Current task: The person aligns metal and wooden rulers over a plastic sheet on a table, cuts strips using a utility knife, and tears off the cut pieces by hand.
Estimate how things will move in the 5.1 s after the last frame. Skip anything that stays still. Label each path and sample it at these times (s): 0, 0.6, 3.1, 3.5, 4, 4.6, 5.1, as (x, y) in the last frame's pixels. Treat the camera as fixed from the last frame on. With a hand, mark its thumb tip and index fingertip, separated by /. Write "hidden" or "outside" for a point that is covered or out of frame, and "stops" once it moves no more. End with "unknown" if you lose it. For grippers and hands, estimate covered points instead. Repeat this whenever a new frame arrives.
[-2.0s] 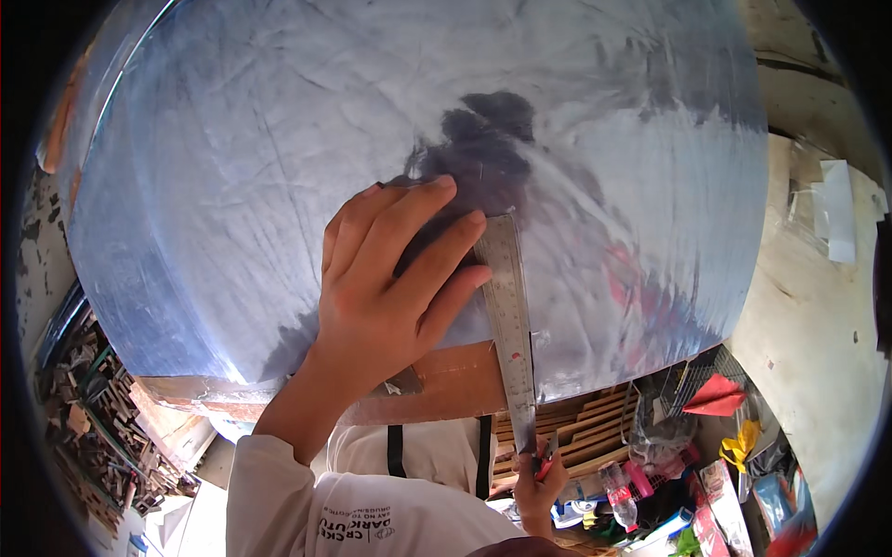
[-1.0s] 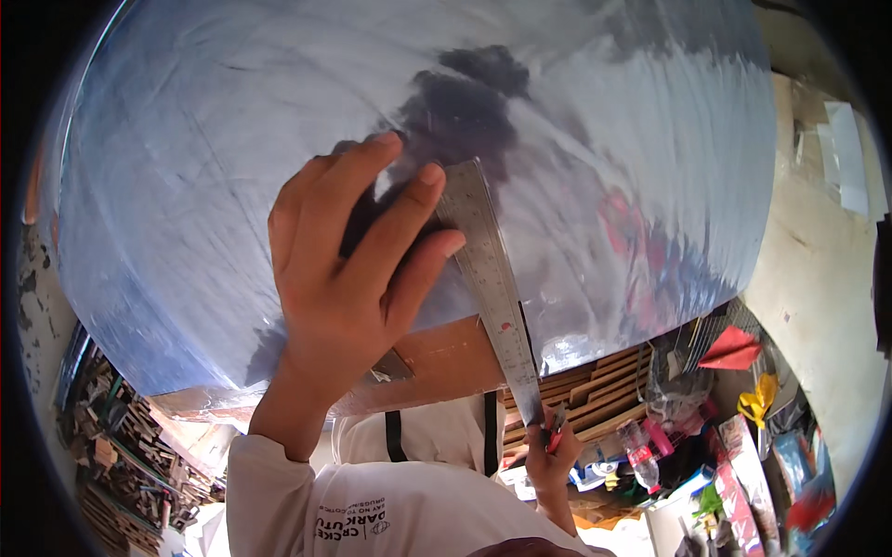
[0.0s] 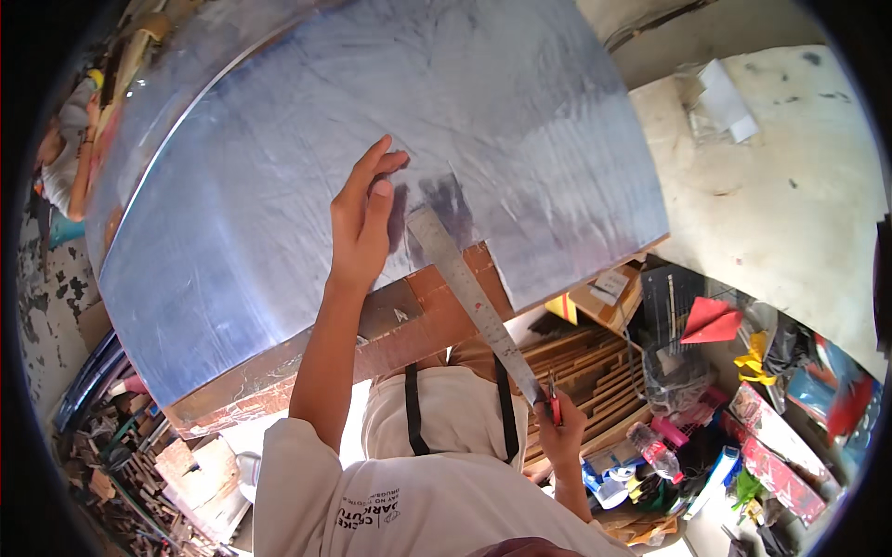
steel ruler: (474, 299) (343, 312) (189, 178) stops
red utility knife: (555, 404) (469, 375) (335, 372) (332, 380) (334, 386) (360, 387) (377, 405)
long brown straightedge: (286, 359) (286, 359) (254, 381) (286, 370) (292, 372) (281, 382) (310, 404)
left hand: (390, 179)/(386, 143) (327, 376)/(340, 357) (299, 386)/(266, 379) (258, 395)/(271, 379) (265, 392)/(271, 383) (276, 396)/(276, 388) (287, 422)/(271, 412)
right hand: (538, 404)/(544, 390) (482, 384)/(465, 359) (356, 380)/(317, 330) (352, 369)/(326, 347) (356, 369)/(337, 353) (380, 380)/(350, 356) (401, 420)/(379, 386)

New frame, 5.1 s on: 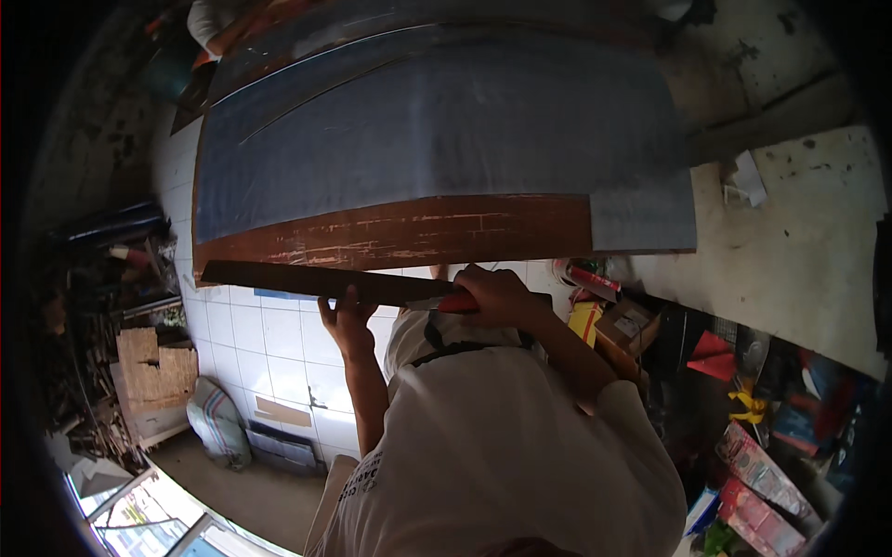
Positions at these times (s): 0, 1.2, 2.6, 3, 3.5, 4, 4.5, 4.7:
red utility knife: (452, 302) (568, 325) (571, 335) (572, 335) (573, 334) (574, 328) (610, 205) (594, 182)
long brown straightedge: (376, 288) (562, 174) (558, 176) (560, 180) (562, 182) (564, 181) (572, 183) (573, 179)
left hand: (352, 287)/(333, 279) (555, 173)/(546, 147) (564, 174)/(565, 132) (567, 185)/(568, 136) (566, 192)/(569, 136) (567, 199)/(569, 133) (571, 204)/(566, 134) (572, 209)/(568, 134)
right hand: (466, 323)/(461, 286) (554, 325)/(590, 288) (553, 331)/(587, 300) (554, 331)/(588, 300) (552, 330)/(588, 298) (553, 329)/(591, 295) (608, 229)/(617, 202) (597, 217)/(606, 172)

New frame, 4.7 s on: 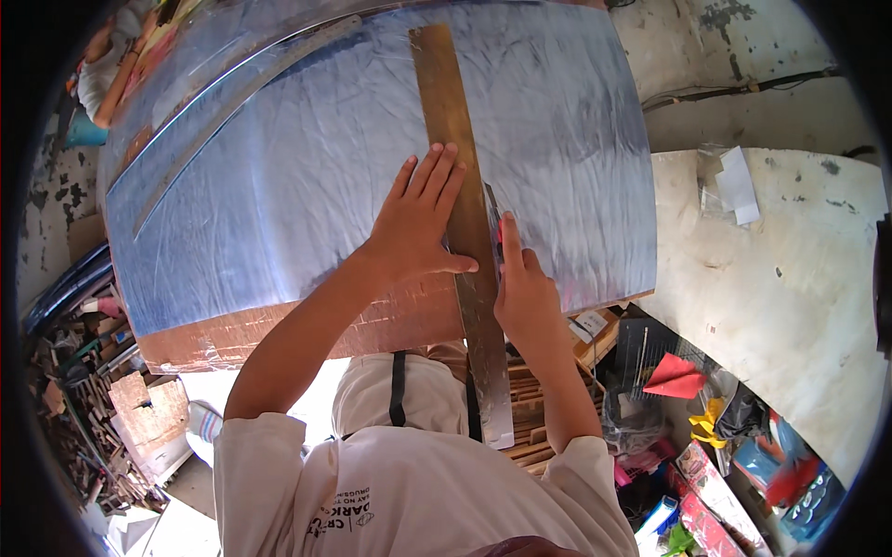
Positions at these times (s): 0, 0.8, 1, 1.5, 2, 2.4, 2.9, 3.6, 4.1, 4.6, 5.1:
red utility knife: (498, 230) (490, 218) (492, 235) (501, 301) (496, 219) (489, 216) (501, 291) (493, 219) (493, 219) (492, 211) (499, 290)
right hand: (505, 277)/(514, 216) (489, 278)/(504, 212) (493, 297)/(504, 231) (510, 344)/(514, 285) (497, 270)/(510, 204) (483, 275)/(502, 208) (506, 331)/(513, 273) (494, 268)/(506, 205) (488, 272)/(506, 205) (482, 276)/(504, 214) (505, 341)/(510, 283)

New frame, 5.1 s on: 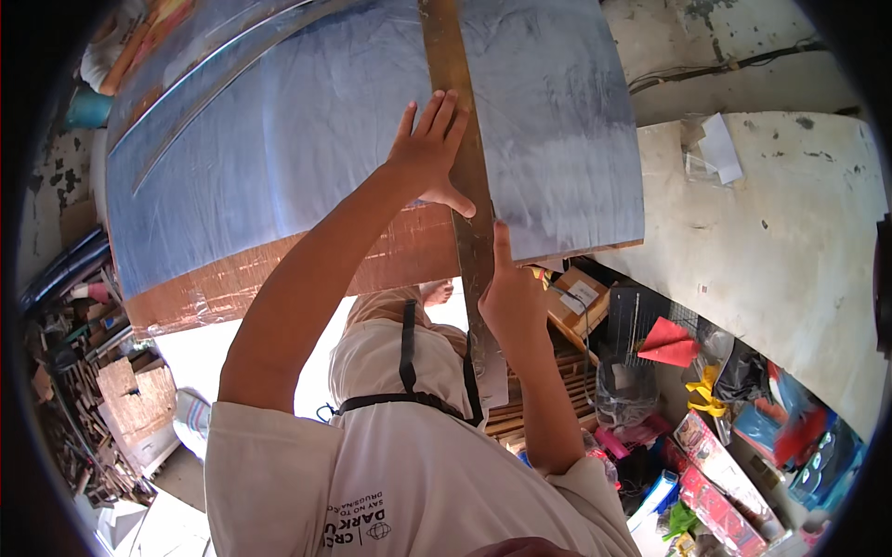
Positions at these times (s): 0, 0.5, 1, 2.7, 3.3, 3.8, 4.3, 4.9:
red utility knife: (495, 230) (525, 260) (553, 290) (487, 164) (488, 160) (490, 162) (495, 198) (513, 216)
right hand: (500, 282)/(505, 223) (486, 280)/(506, 221) (541, 308)/(567, 276) (492, 205)/(500, 152) (488, 204)/(499, 148) (477, 204)/(501, 186) (493, 239)/(507, 219) (508, 255)/(524, 236)

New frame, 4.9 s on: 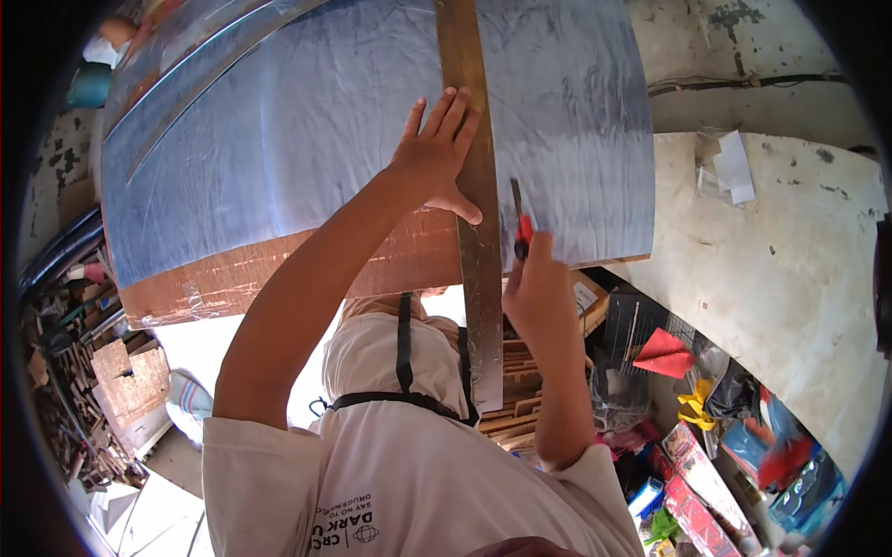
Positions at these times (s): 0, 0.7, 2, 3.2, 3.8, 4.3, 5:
red utility knife: (523, 227) (508, 167) (509, 244) (505, 172) (504, 161) (506, 209) (514, 181)
right hand: (515, 267)/(532, 249) (487, 212)/(520, 194) (499, 283)/(517, 267) (487, 215)/(515, 198) (479, 204)/(515, 186) (500, 251)/(515, 234) (505, 218)/(524, 205)

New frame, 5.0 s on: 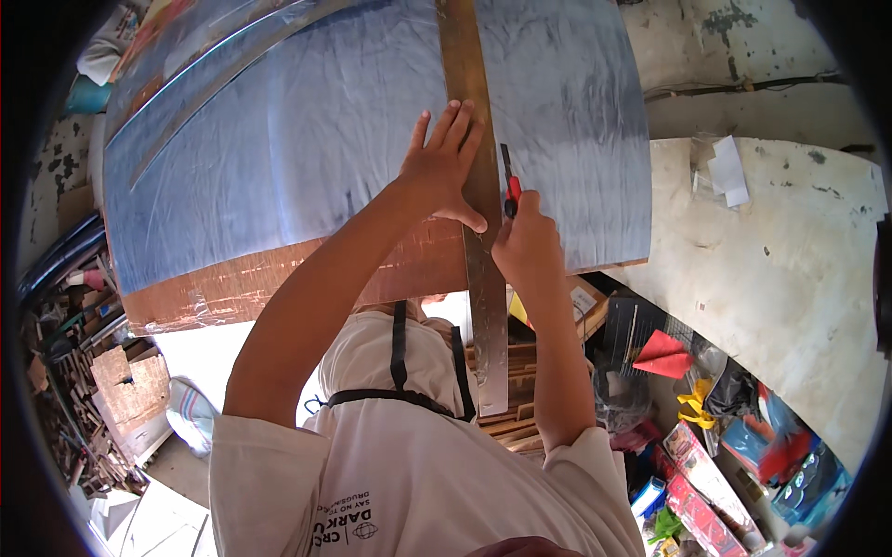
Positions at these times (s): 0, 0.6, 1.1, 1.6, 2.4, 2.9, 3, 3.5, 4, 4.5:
red utility knife: (513, 188) (505, 181) (504, 172) (504, 210) (523, 212) (505, 179) (504, 179) (503, 198) (507, 235) (529, 306)
right hand: (505, 224)/(523, 211) (498, 212)/(514, 205) (481, 210)/(516, 196) (502, 251)/(516, 235) (516, 249)/(531, 238) (490, 214)/(515, 203) (488, 213)/(514, 203) (499, 240)/(514, 220) (502, 271)/(517, 258) (511, 328)/(525, 320)

